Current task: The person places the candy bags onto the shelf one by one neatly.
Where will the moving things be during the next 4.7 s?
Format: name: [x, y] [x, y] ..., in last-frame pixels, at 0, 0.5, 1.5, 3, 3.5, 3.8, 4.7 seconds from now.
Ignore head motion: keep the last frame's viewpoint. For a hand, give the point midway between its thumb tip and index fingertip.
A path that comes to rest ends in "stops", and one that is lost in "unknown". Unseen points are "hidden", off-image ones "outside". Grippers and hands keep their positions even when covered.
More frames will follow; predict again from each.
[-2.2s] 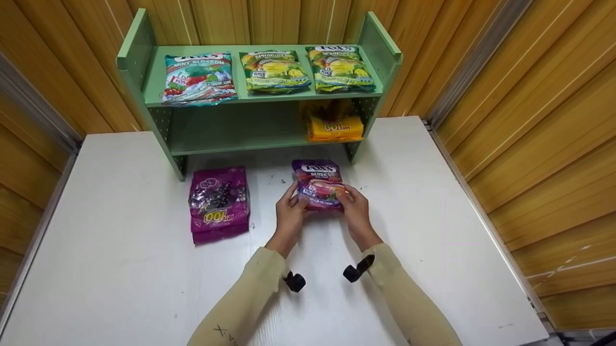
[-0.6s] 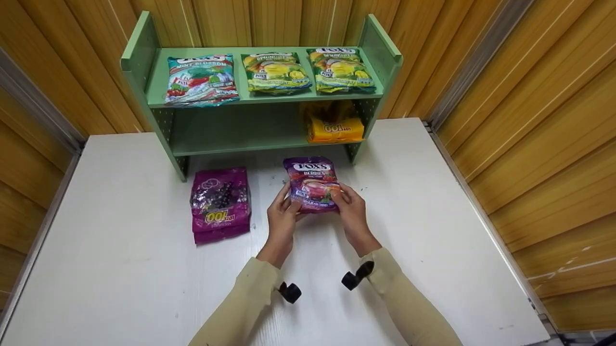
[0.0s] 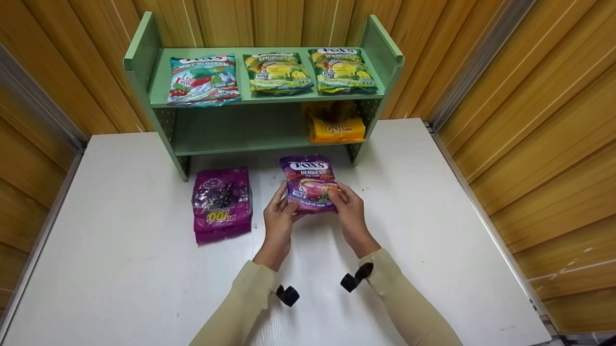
purple Fox's Berries candy bag: [310, 184] [307, 182] [297, 178] [285, 166] [282, 162] [281, 160] [280, 155]
left hand: [295, 193] [292, 192] [282, 189] [269, 177] [267, 173] stops
right hand: [337, 189] [336, 188] [327, 184] [313, 173] stops

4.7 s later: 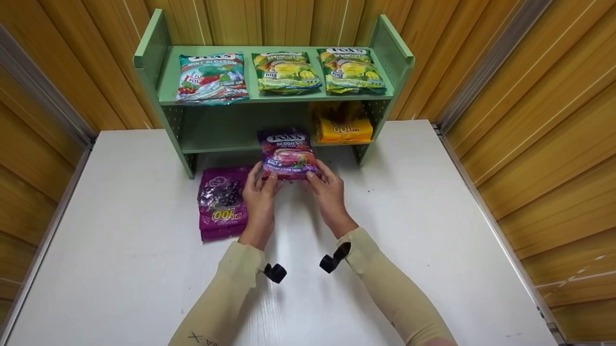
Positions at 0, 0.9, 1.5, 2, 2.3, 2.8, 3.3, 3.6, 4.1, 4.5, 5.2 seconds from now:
purple Fox's Berries candy bag: [287, 155] [286, 151] [283, 147] [282, 144] [282, 142] [281, 139] [282, 136] [282, 135] [282, 132] stops
left hand: [272, 170] [271, 176] [272, 172] [272, 170] [273, 168] [273, 163] [273, 160] [273, 160] [273, 156] stops
right hand: [317, 169] [315, 169] [310, 167] [308, 164] [307, 162] [305, 159] [305, 157] [305, 155] [306, 153] stops

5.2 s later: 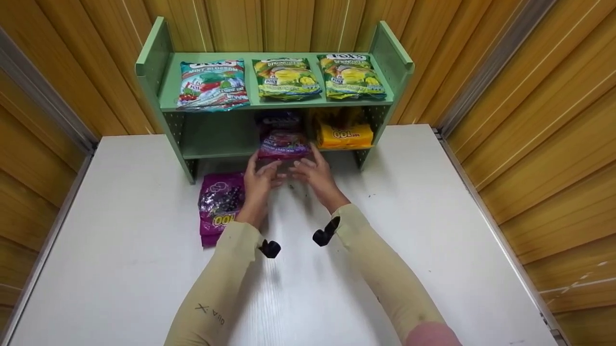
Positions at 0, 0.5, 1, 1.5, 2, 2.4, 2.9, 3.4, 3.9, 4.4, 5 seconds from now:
left hand: [270, 161] [266, 162] [262, 165] [256, 169] [251, 174] [244, 177] [233, 180] [221, 182] [213, 187] [205, 193] [199, 206]
right hand: [309, 155] [306, 156] [302, 163] [293, 176] [286, 184] [280, 188] [272, 191] [269, 194] [265, 200] [260, 205] [257, 209]

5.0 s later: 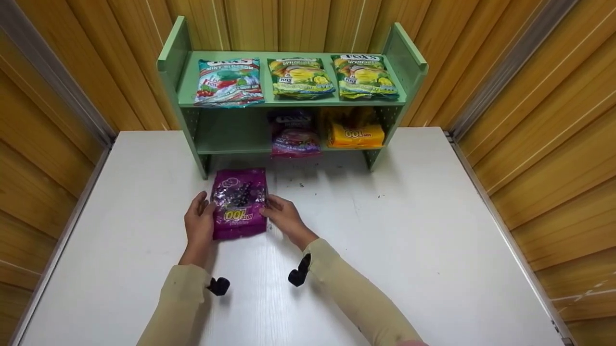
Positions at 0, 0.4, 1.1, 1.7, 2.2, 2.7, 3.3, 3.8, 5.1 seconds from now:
magenta grape candy bag: [239, 204] [239, 204] [239, 203] [239, 203] [238, 203] [240, 203] [238, 201] [237, 196] [236, 186]
left hand: [212, 200] [214, 206] [215, 213] [221, 216] [223, 219] [224, 219] [222, 215] [220, 212] [218, 203]
right hand: [267, 205] [266, 207] [263, 214] [261, 216] [259, 219] [259, 218] [260, 215] [263, 214] [263, 204]

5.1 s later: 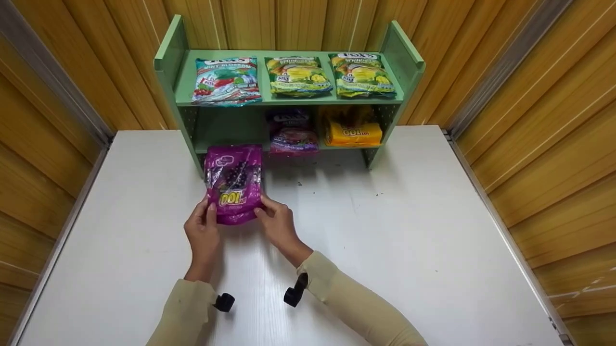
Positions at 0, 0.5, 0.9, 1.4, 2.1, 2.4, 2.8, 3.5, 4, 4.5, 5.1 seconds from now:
magenta grape candy bag: [234, 185] [233, 177] [232, 173] [232, 168] [233, 160] [233, 157] [233, 153] [233, 147] [232, 142] [232, 138] [232, 135]
left hand: [216, 202] [216, 195] [215, 189] [215, 184] [215, 174] [216, 170] [215, 166] [216, 159] [216, 154] [216, 149] [216, 147]
right hand: [261, 203] [260, 195] [259, 190] [259, 185] [259, 175] [260, 171] [260, 167] [258, 161] [257, 156] [257, 152] [257, 149]

